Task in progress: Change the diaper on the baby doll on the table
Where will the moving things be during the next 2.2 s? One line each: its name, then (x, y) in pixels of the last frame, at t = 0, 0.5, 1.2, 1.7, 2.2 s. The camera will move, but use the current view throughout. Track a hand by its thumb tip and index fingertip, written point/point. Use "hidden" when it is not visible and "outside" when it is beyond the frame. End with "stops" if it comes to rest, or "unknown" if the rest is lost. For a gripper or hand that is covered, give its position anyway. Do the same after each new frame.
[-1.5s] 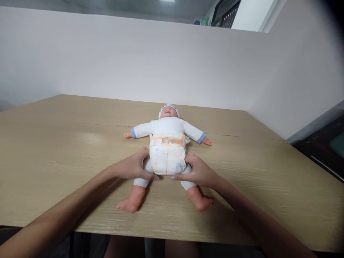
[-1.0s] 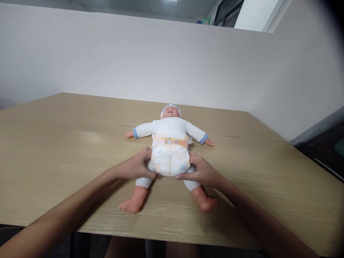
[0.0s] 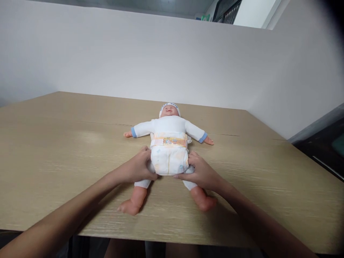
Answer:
left hand: (157, 175)/(160, 164) (156, 172)/(163, 162) (149, 144)/(147, 154) (156, 132)/(155, 134) (157, 132)/(152, 137)
right hand: (174, 177)/(178, 172) (177, 176)/(175, 162) (194, 153)/(188, 159) (187, 135)/(186, 136) (185, 132)/(188, 142)

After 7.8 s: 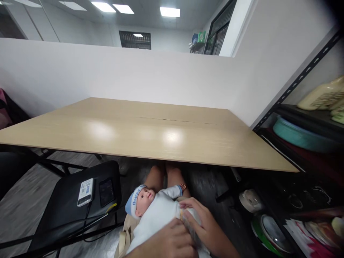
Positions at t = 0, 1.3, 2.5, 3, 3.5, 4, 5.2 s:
baby doll in white outfit: (160, 222) (164, 218) (167, 223) (165, 226) (149, 210) hidden (149, 204)
white diaper with orange band: (189, 228) (191, 232) hidden hidden hidden (193, 213) (179, 203)
left hand: (183, 234)/(189, 228) (184, 235)/(184, 235) (202, 240)/(200, 224) (207, 234)/(203, 212) (179, 238)/(182, 222) unknown
right hand: (185, 214)/(178, 209) (185, 199)/(185, 204) unknown

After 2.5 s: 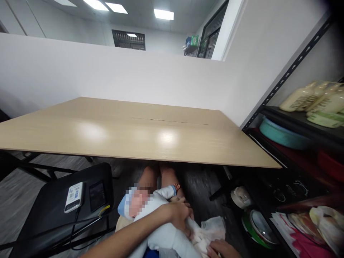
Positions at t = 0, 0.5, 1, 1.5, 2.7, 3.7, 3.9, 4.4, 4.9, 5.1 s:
baby doll in white outfit: (160, 224) (158, 227) (140, 212) hidden (141, 205) (147, 218) (149, 221) (160, 182) (169, 150) (170, 141)
white diaper with orange band: hidden hidden hidden (187, 212) (173, 202) (173, 192) stops
left hand: (194, 238)/(193, 223) (198, 232)/(195, 211) (170, 238)/(174, 221) unknown

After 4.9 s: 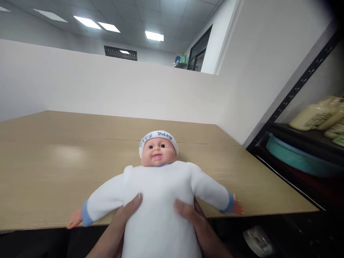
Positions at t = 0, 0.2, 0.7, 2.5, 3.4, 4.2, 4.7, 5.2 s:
baby doll in white outfit: (160, 219) (161, 188) (160, 168) (155, 139) stops
white diaper with orange band: (168, 248) (168, 248) (168, 248) (168, 248) (168, 248) hidden hidden outside
left hand: (141, 200)/(150, 190) (152, 169)/(155, 168) (152, 156)/(156, 157) (150, 139)/(151, 136) (151, 145)/(150, 137) (150, 161)/(147, 150) unknown
right hand: (177, 205)/(169, 181) (170, 168)/(168, 160) (167, 153)/(166, 152) (159, 141)/(164, 136) (160, 150)/(166, 138) unknown

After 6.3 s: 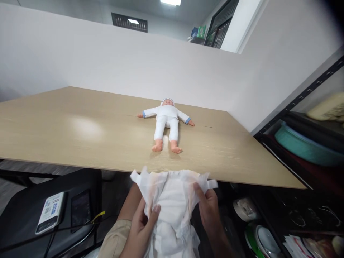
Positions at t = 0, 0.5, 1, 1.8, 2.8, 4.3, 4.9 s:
baby doll in white outfit: (167, 117) (167, 117) (167, 117) (168, 116) (168, 107) (167, 108) (168, 111)
white diaper with orange band: (172, 211) (170, 203) (166, 173) (167, 171) (163, 153) (163, 138) (163, 138)
left hand: (159, 205)/(156, 190) (165, 185)/(161, 182) (146, 167)/(149, 162) (166, 145)/(175, 143) (175, 111)/(180, 107) (175, 112)/(179, 108) (162, 134)/(167, 126)
right hand: (193, 185)/(191, 182) (192, 177)/(192, 165) (162, 181)/(161, 162) (161, 180)/(160, 161) (154, 142)/(155, 131) (181, 127)/(184, 121) (179, 133)/(173, 127)

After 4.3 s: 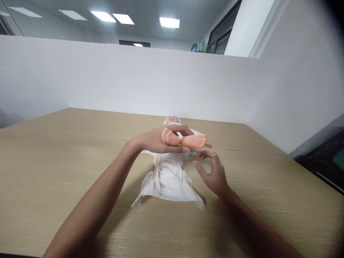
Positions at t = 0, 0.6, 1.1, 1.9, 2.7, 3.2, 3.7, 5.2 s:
baby doll in white outfit: (174, 138) (177, 142) (173, 143) (174, 143) (173, 141) (173, 140) (176, 155) (177, 159)
white diaper with orange band: (169, 179) (169, 179) (169, 179) (172, 176) (172, 152) (173, 148) (175, 168) (175, 169)
left hand: (190, 153)/(194, 141) (169, 185)/(176, 170) (146, 194)/(157, 178) (146, 208)/(159, 181) (163, 139)/(162, 142) (167, 132)/(167, 138) (161, 146)/(162, 158) (151, 150)/(159, 147)
right hand: (197, 162)/(201, 153) (196, 178)/(185, 168) (203, 179)/(191, 181) (191, 212)/(185, 180) (186, 145)/(183, 145) (184, 136)/(181, 138) (189, 154)/(186, 154) (193, 152)/(189, 153)

